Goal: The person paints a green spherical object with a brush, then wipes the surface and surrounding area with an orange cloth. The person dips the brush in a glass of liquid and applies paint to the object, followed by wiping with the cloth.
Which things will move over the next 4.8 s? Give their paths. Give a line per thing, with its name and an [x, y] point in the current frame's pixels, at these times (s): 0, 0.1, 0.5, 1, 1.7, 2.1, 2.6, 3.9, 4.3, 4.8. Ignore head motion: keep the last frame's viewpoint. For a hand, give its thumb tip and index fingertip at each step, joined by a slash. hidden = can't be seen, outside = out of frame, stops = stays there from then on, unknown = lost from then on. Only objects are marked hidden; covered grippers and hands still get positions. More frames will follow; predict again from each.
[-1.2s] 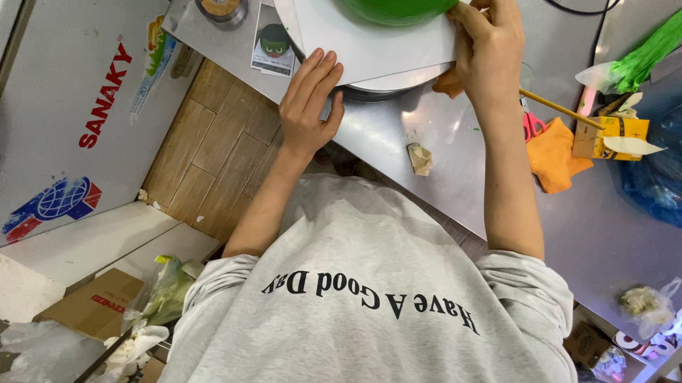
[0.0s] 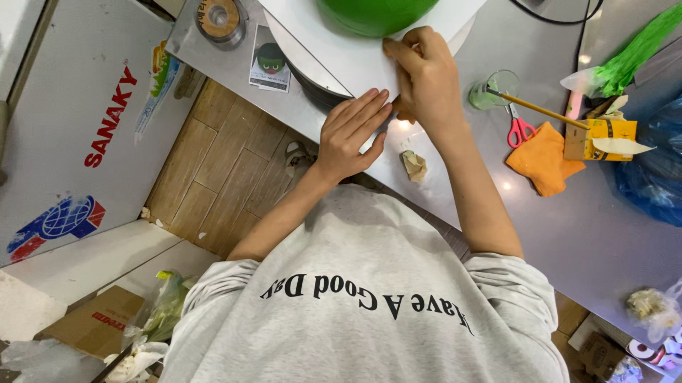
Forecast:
orange wiping cloth: [406, 106] [398, 102] [415, 99] [412, 100] [451, 73] [398, 126] [469, 128] [377, 174] [369, 166] [431, 133]
green dome cake on white square board: [375, 21] [374, 21] [375, 16] [374, 12] [376, 9] [376, 12] [383, 14] [371, 58] [371, 58] [366, 44]
round metal cake turntable: [325, 85] [324, 85] [319, 82] [323, 84] [324, 81] [337, 89] [372, 98] [349, 163] [349, 163] [352, 121]
left hand: [380, 130]/[388, 105] [377, 127]/[386, 109] [367, 125]/[369, 123] [383, 131]/[380, 132] [384, 132]/[376, 136] [357, 145]/[349, 146] [343, 125]/[333, 108] [374, 171]/[373, 154] [357, 152]/[353, 137] [352, 120]/[356, 115]
right hand: [397, 61]/[387, 44] [392, 78]/[379, 64] [427, 54]/[423, 40] [414, 35]/[412, 28] [393, 62]/[382, 48] [409, 119]/[401, 114] [480, 111]/[486, 97] [386, 186]/[394, 171] [403, 184]/[403, 171] [437, 131]/[415, 105]

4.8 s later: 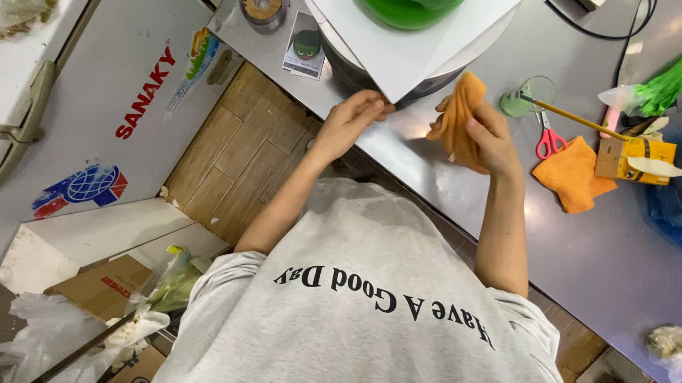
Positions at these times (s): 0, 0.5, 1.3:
orange wiping cloth: [461, 120] [443, 121] [521, 77]
round metal cake turntable: [389, 81] [401, 77] [407, 71]
left hand: [381, 103]/[385, 101] [336, 70]/[349, 87] [366, 77]/[356, 60]
right hand: [468, 119]/[448, 92] [456, 72]/[453, 54] [541, 12]/[534, 11]

